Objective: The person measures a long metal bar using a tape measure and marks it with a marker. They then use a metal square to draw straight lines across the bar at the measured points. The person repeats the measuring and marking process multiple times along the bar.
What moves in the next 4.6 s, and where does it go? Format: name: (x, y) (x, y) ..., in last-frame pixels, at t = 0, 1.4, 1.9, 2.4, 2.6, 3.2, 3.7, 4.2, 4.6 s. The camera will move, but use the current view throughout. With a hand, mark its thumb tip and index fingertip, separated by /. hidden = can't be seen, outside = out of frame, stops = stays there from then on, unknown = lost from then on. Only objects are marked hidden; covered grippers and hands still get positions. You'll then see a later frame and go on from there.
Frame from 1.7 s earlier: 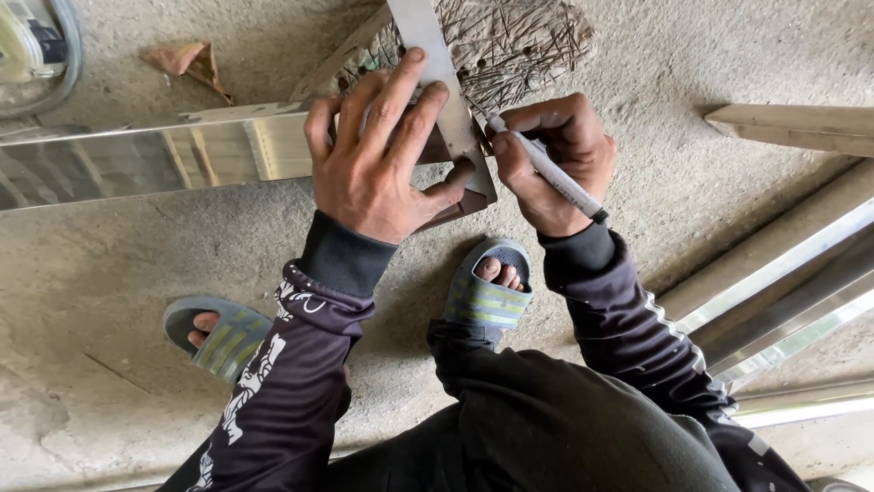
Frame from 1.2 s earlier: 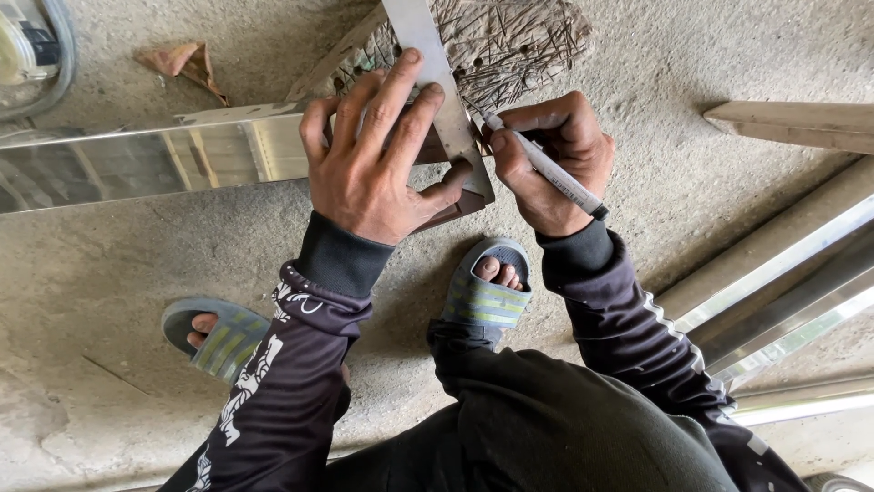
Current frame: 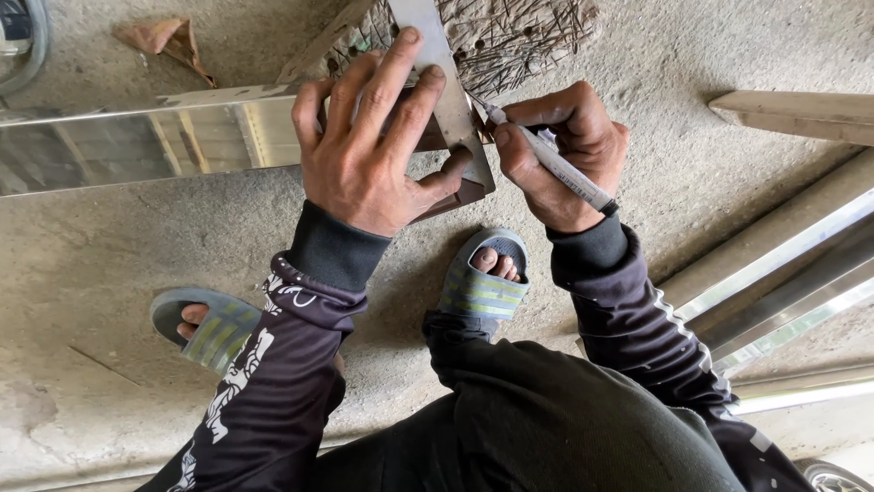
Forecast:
white marker pen: (553, 161) (558, 174) (545, 179) (536, 169) (543, 178) (554, 209) (527, 211) (649, 277) (628, 266)
metal try square: (449, 101) (437, 111) (429, 115) (446, 120) (446, 123) (437, 143) (487, 258) outside (719, 406)
long shiny metal bar: (218, 134) (218, 134) (218, 134) (218, 134) (218, 134) (218, 134) (218, 134) (57, 211) (94, 187)
left hand: (467, 138)/(433, 78) (457, 134)/(433, 78) (470, 138)/(433, 76) (459, 137)/(433, 76) (463, 136)/(433, 77) (461, 136)/(432, 78) (443, 153)/(412, 67) (264, 163)/(254, 90) (270, 138)/(262, 129)
right hand: (504, 128)/(519, 125) (505, 143)/(523, 139) (495, 143)/(515, 137) (489, 137)/(506, 123) (491, 150)/(512, 135) (504, 184)/(523, 175) (480, 194)/(481, 204) (602, 218)/(574, 229) (606, 220)/(573, 222)

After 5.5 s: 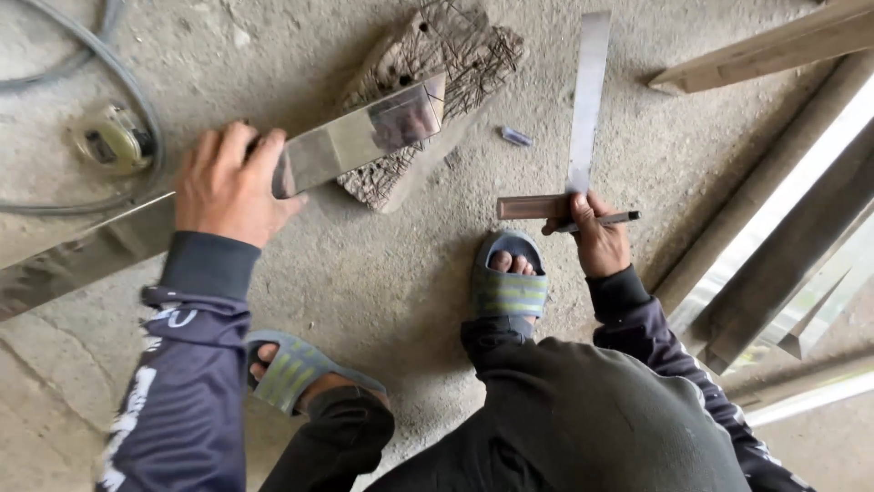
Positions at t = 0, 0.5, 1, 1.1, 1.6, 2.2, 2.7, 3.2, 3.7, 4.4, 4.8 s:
white marker pen: (601, 221) (616, 184) (547, 168) (554, 172) (526, 189) (536, 84) (501, 89) (526, 51) (544, 27) (511, 84) (513, 83)
metal try square: (582, 153) (542, 168) stops
long shiny metal bar: (225, 198) (236, 207) (128, 240) (232, 182) stops
tape measure: (112, 142) (112, 142) (112, 142) (112, 142) (313, 164) (345, 148) (378, 154) (368, 145) (365, 148) stops
left hand: (299, 204)/(278, 152) (306, 214)/(287, 159) (313, 204)/(280, 161) (241, 154)/(189, 125) (331, 184)/(294, 131) (387, 141)/(374, 135) (395, 156)/(394, 131) (375, 146)/(377, 125) (380, 142)/(378, 136) (380, 140)/(376, 141) (377, 141)/(374, 134)
right hand: (574, 197)/(561, 205) (595, 179)/(601, 173) (529, 160)/(538, 137) (539, 158)/(539, 148) (488, 174)/(465, 135) (502, 97)/(504, 117) (471, 119)/(483, 106) (501, 70)/(512, 58) (498, 14)/(472, 58) (447, 104)/(444, 99) (452, 105)/(455, 95)

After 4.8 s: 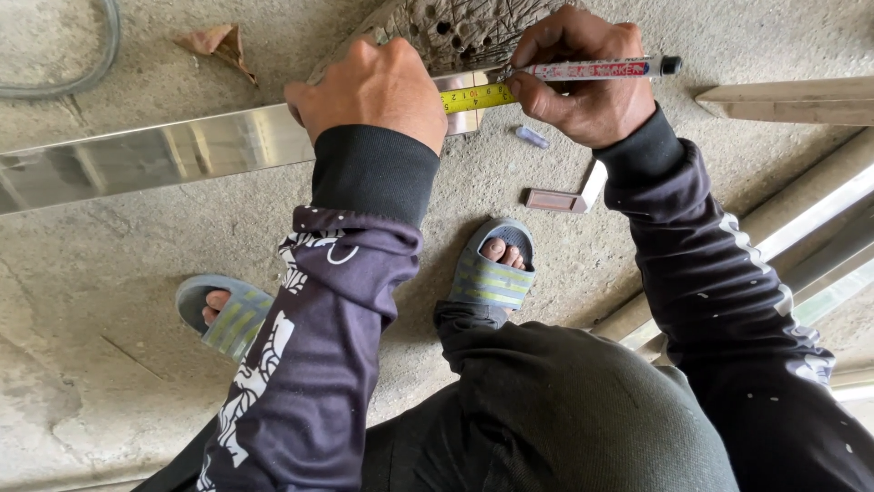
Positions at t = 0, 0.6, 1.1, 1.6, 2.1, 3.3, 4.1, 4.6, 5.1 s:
white marker pen: (593, 70) (603, 56) (626, 76) (599, 91) (601, 67) (595, 64) (629, 162) (731, 233) (718, 287)
metal try square: (593, 184) (593, 184) (593, 184) (593, 184) (593, 184) (593, 184) (612, 144) (676, 159) (445, 196)
tape measure: (389, 105) (392, 106) (394, 105) (391, 106) (393, 105) (393, 106) (388, 193) (386, 236) (386, 236)
left hand: (410, 96)/(405, 83) (413, 91)/(404, 81) (412, 85)/(407, 81) (413, 99)/(403, 84) (411, 94)/(403, 81) (411, 88)/(404, 65) (422, 233)/(404, 199) (595, 265)/(565, 180) (377, 98)/(392, 77)
right hand: (512, 76)/(519, 65) (515, 78)/(526, 69) (530, 78)/(539, 60) (513, 89)/(528, 75) (513, 80)/(524, 72) (511, 79)/(516, 76) (595, 155)/(633, 150) (670, 172)/(732, 197) (725, 238)/(723, 243)

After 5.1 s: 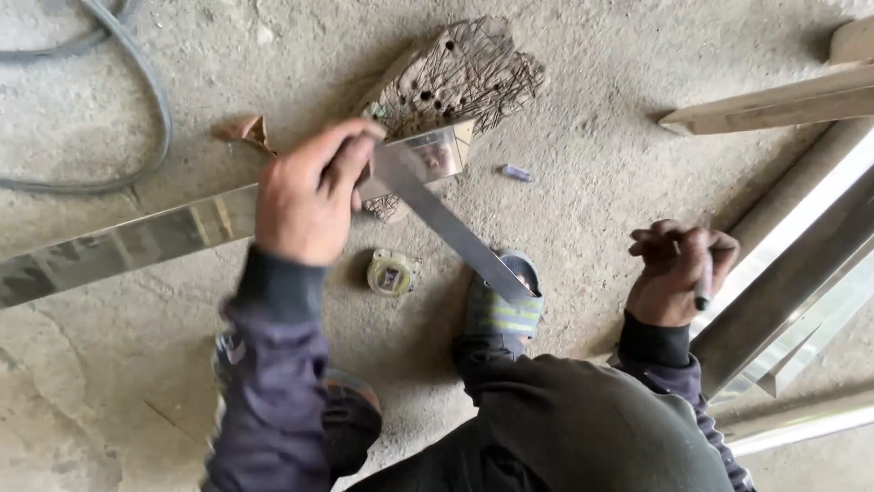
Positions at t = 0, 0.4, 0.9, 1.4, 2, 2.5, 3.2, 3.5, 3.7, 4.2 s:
white marker pen: (703, 273) (619, 230) (566, 165) (526, 163) (517, 166) (521, 187) (549, 269) (559, 256) (526, 260) (510, 248)
metal try square: (430, 209) (464, 160) (463, 162) (464, 160) (463, 162) (463, 166) (466, 245) (505, 299) (498, 295) (498, 295)
tape measure: (391, 273) (391, 273) (391, 273) (391, 273) (391, 273) (391, 273) (391, 273) (391, 273) (410, 274) (468, 275)
left hand: (369, 140)/(380, 124) (452, 125)/(431, 71) (457, 125)/(430, 73) (459, 121)/(433, 75) (454, 122)/(435, 76) (454, 122)/(432, 75) (471, 253)/(466, 232) (466, 289)/(461, 252) (409, 294)/(413, 251) (489, 290)/(478, 224)
right hand: (698, 227)/(699, 233) (595, 198)/(608, 194) (535, 133)/(527, 117) (488, 141)/(498, 130) (481, 143)/(493, 131) (485, 174)/(497, 173) (532, 254)/(523, 241) (549, 242)/(533, 222) (506, 248)/(493, 235) (462, 242)/(446, 240)

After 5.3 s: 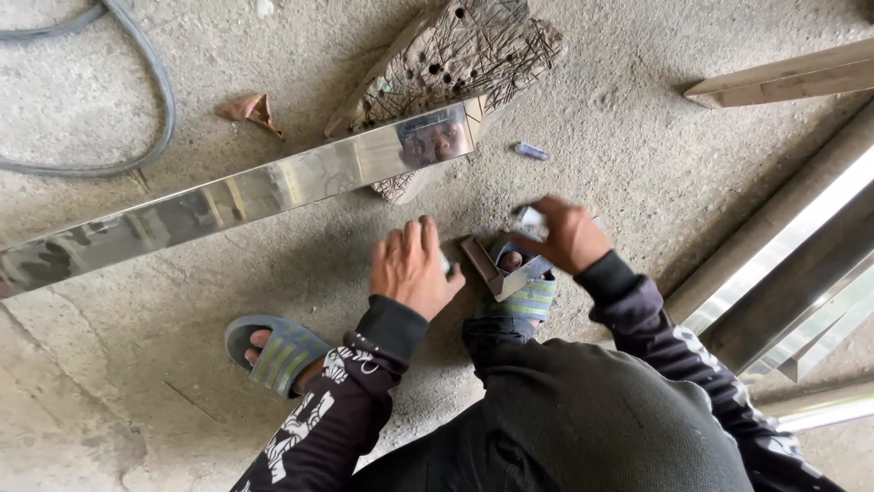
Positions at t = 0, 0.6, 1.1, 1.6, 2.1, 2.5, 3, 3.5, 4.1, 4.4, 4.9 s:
white marker pen: (530, 219) (569, 250) (664, 124) (577, 157) (530, 173) (530, 170) (533, 170) (514, 173) (513, 163) (510, 169) (517, 187)
metal try square: (519, 277) (549, 270) (419, 161) (453, 159) (462, 155) stops
tape measure: (440, 262) (397, 268) stops
left hand: (453, 269)/(429, 220) (521, 244)/(525, 224) (443, 108)/(438, 80) (461, 108)/(460, 77) (468, 103)/(465, 69) (468, 100)/(464, 73) stops
right hand: (506, 243)/(514, 215) (533, 260)/(532, 244) (630, 138)/(624, 148) (562, 124)/(547, 108) (516, 146)/(516, 123) (515, 139)/(516, 128) (515, 139)/(525, 129) (492, 145)/(504, 131) (489, 135)/(502, 123) (489, 142)/(501, 128) (492, 156)/(500, 144)

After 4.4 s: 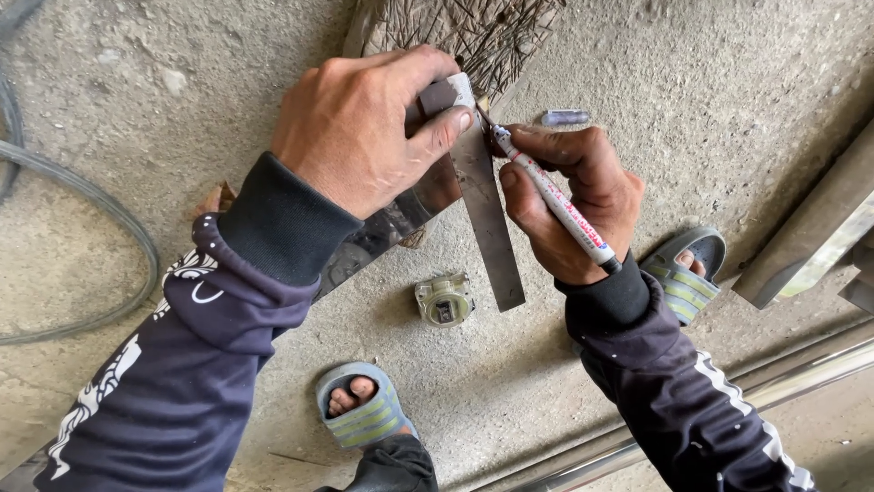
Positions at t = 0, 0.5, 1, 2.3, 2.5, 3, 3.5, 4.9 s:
white marker pen: (556, 200) (571, 218) (583, 235) (782, 383) (736, 232) (798, 223) (841, 235) (101, 19)
metal try square: (478, 186) (479, 185) (476, 185) (233, 199) (233, 199) (233, 199) (233, 199) hidden
translucent blue marker cap: (564, 118) (564, 118) (564, 118) (564, 118) (564, 118) (571, 194) (605, 204) outside
left hand: (462, 117)/(447, 81) (459, 115)/(442, 84) (461, 116)/(441, 86) (462, 324)/(479, 290) (537, 283)/(531, 236) (565, 173)/(555, 170) (615, 212)/(605, 187) (125, 105)/(85, 60)
right hand: (514, 170)/(525, 145) (523, 185)/(530, 164) (530, 204)/(540, 193) (758, 393)/(738, 331) (712, 253)/(716, 209) (786, 223)/(777, 198) (829, 228)/(808, 225) outside

